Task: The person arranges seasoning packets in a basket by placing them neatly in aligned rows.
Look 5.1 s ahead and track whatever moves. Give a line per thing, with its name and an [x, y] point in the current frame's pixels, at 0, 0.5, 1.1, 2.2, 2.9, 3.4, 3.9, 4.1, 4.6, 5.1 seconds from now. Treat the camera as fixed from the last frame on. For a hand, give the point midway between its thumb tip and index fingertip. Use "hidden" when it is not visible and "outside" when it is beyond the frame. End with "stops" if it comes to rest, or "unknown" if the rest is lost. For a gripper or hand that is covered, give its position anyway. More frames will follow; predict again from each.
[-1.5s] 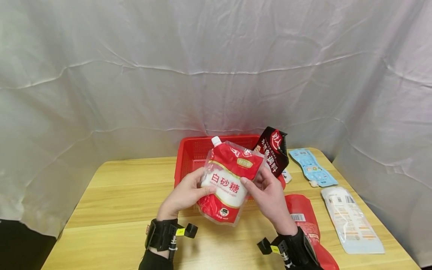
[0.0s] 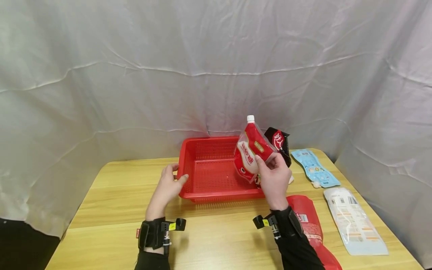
red dried chili pouch with window: [310, 229] [310, 229] [310, 229] [310, 229] [310, 229] [310, 229] [303, 240] [303, 241] [304, 244] [309, 236]
right hand: [262, 156] [259, 161] [257, 159] [282, 166] [315, 207] [313, 215] [309, 214] [308, 216] [310, 214] [321, 203]

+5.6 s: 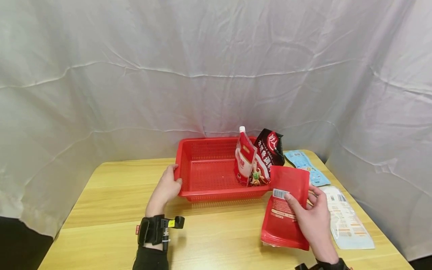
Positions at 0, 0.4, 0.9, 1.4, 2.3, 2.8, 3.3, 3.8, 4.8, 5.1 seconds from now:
red dried chili pouch with window: [287, 208] [256, 198] [228, 192] [215, 184] [224, 173] [223, 171] [213, 153] [211, 159] [214, 160] [214, 153]
left hand: [180, 171] [180, 171] [180, 171] [180, 171] [214, 179] [214, 179] [201, 166] [194, 164] [187, 156] [183, 152]
right hand: [298, 188] [265, 180] [235, 173] [221, 168] [232, 163] [230, 162] [230, 161] stops

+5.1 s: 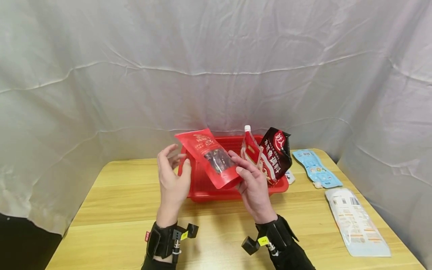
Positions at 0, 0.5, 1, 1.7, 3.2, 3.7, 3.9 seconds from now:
red dried chili pouch with window: [211, 157] [210, 153] [209, 154] [207, 152] [226, 181] [233, 157] [232, 154]
left hand: [184, 153] [202, 160] [202, 161] [196, 162] [208, 181] [195, 163] [189, 162]
right hand: [236, 162] [228, 166] [224, 169] [239, 158] [248, 162] [252, 151] [249, 148]

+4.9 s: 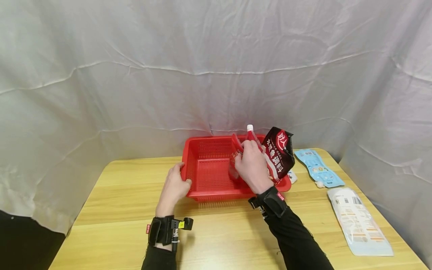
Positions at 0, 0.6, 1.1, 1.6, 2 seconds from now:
right hand: [242, 152] [239, 142] [236, 145] [238, 142] [253, 135]

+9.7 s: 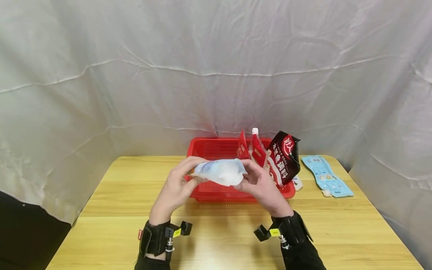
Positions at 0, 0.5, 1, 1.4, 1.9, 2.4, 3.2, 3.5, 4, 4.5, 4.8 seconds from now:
white and blue salt pouch: [220, 171] [217, 178] [216, 181] [215, 179] [220, 165] [219, 165] [214, 166] [212, 168] [216, 182] [217, 188] [220, 181]
left hand: [209, 171] [206, 171] [207, 173] [207, 170] [195, 155] [212, 164] [207, 164] [204, 165] [210, 177] [212, 181] [209, 174]
right hand: [234, 174] [232, 168] [224, 176] [224, 175] [232, 165] [229, 167] [229, 167] [235, 162] [234, 171] [230, 178] [235, 172]

